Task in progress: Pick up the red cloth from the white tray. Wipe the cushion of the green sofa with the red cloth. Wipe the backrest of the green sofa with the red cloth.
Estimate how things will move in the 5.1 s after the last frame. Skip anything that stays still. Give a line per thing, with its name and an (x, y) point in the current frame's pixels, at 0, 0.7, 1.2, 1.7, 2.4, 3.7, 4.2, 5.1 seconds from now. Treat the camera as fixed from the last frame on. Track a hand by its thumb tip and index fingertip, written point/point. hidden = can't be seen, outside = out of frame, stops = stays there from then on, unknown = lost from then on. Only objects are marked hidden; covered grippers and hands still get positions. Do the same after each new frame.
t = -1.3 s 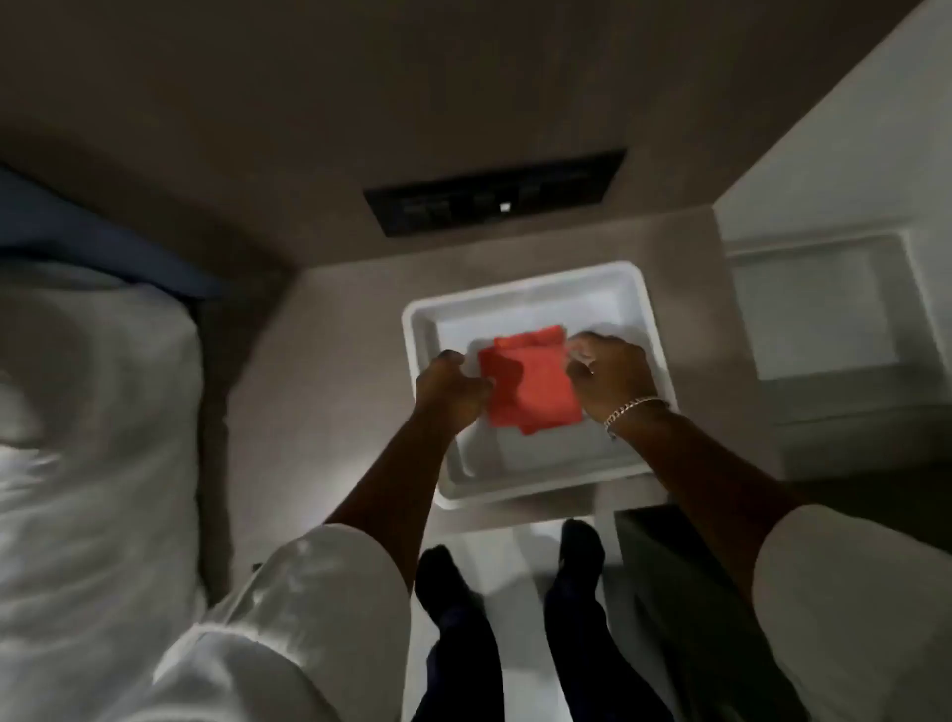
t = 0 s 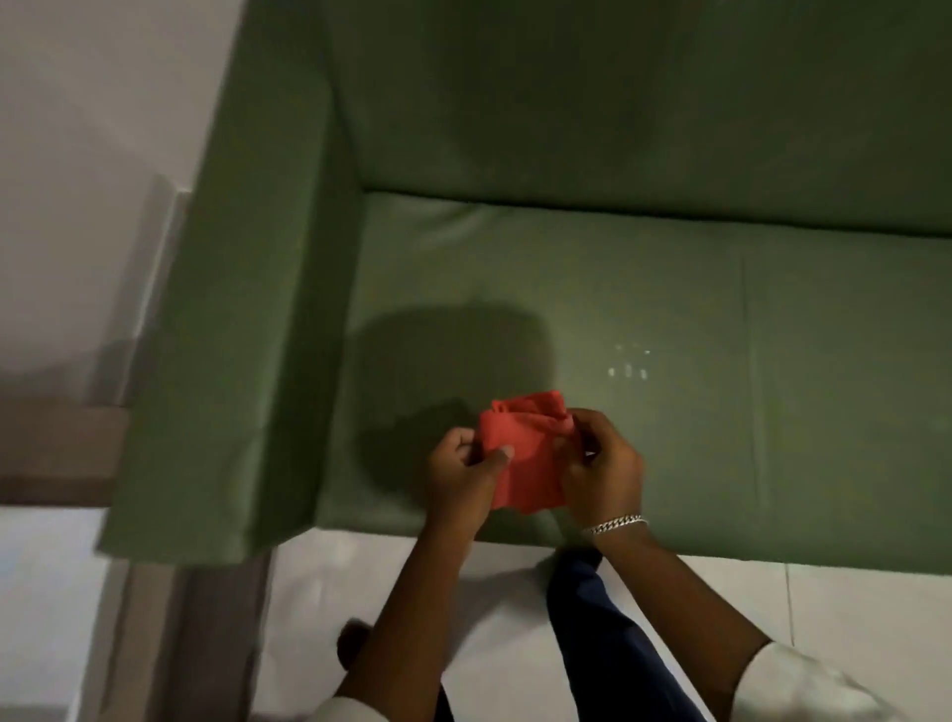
red cloth: (528, 451) (628, 396) (646, 370) (647, 338) (569, 341) (939, 386) (933, 261) outside
left hand: (508, 452)/(493, 446) (546, 373)/(537, 319) (542, 370)/(535, 316) (520, 335)/(506, 286) (504, 316)/(497, 266) (874, 367)/(865, 310) (870, 300)/(847, 253) outside
right hand: (566, 448)/(557, 423) (606, 406)/(637, 371) (617, 369)/(653, 351) (621, 339)/(650, 324) (558, 363)/(557, 328) (915, 395)/(929, 367) (908, 268)/(921, 257) outside

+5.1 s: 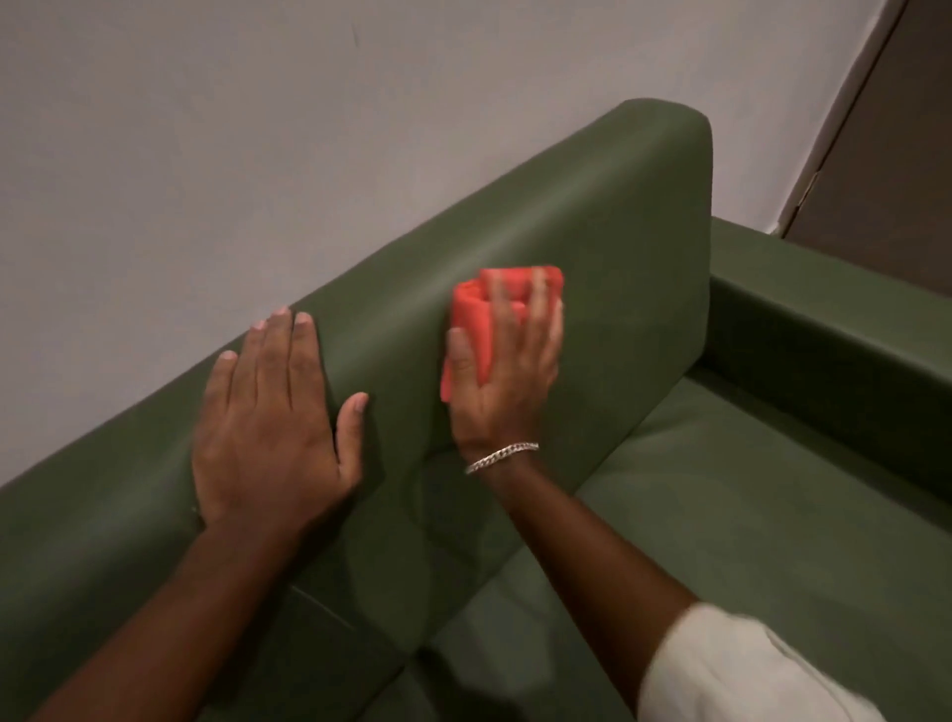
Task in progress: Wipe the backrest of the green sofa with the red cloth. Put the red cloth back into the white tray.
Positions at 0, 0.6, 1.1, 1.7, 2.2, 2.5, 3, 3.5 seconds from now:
red cloth: (500, 327) (422, 367) (47, 668) outside outside outside hidden hidden
left hand: (352, 392)/(290, 317) (182, 527)/(185, 395) outside outside outside outside unknown
right hand: (463, 327)/(499, 277) (388, 360)/(447, 316) outside/(74, 582) outside outside outside unknown

